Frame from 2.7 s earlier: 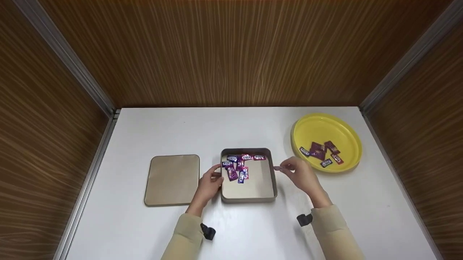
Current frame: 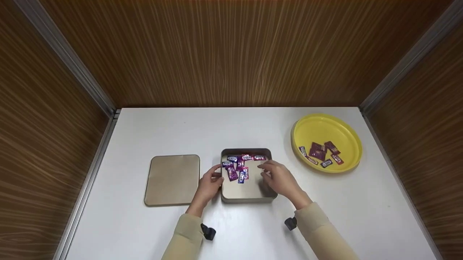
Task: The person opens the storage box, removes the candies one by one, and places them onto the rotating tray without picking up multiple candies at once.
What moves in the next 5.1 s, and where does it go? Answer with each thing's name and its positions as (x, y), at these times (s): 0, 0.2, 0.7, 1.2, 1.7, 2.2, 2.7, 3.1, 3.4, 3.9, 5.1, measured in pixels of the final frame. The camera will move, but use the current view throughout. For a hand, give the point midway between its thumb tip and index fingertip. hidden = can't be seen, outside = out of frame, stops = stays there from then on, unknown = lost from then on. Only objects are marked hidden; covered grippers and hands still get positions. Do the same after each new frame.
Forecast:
blue candy with white label: (241, 177) (241, 177) (241, 177) (241, 177) (241, 179) (242, 183) (244, 182) (246, 182) (247, 182) (247, 182) (260, 172)
right hand: (264, 169) (259, 173) (250, 178) (243, 182) (243, 182) (244, 180) (249, 177) (252, 175) (253, 177) (252, 177) (265, 172)

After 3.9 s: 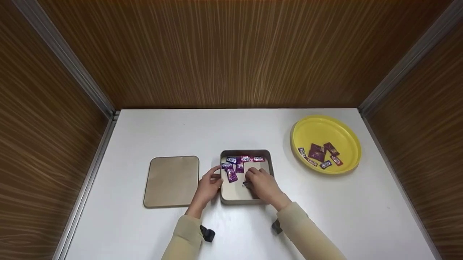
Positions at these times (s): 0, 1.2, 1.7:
blue candy with white label: (247, 183) (259, 173) (282, 160)
right hand: (251, 179) (264, 173) (287, 159)

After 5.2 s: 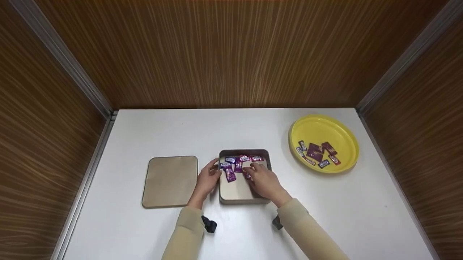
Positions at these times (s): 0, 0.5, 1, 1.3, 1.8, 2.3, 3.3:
pink candy with white label: (248, 175) (246, 177) (246, 180) (247, 181) (246, 180) (247, 175) (284, 155)
right hand: (250, 172) (250, 173) (253, 174) (254, 174) (252, 176) (254, 174) (291, 156)

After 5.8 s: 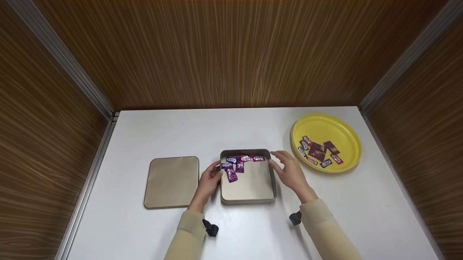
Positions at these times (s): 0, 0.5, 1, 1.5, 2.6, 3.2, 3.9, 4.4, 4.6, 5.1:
pink candy with white label: (258, 158) (258, 158) (254, 158) (255, 160) hidden (252, 169) (254, 170) (260, 170) (266, 170) (279, 168)
right hand: (274, 155) (257, 163) (253, 164) (254, 166) (260, 169) (257, 167) (259, 168) (265, 168) (270, 166) (283, 163)

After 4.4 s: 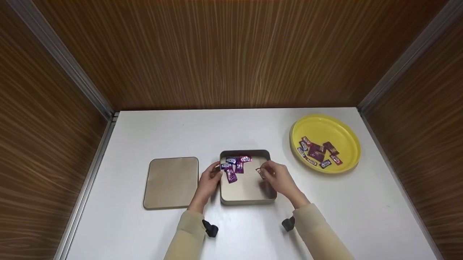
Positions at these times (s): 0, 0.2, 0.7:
pink candy with white label: (260, 171) (265, 171) (278, 169)
right hand: (264, 168) (269, 167) (282, 163)

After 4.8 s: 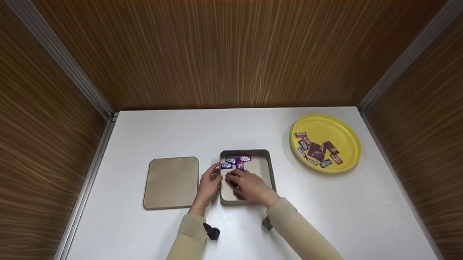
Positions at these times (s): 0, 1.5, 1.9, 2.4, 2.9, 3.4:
purple candy packet: (231, 180) (240, 185) (245, 185) (254, 180) (274, 169) (310, 154)
right hand: (233, 180) (243, 182) (248, 182) (253, 180) (274, 169) (309, 155)

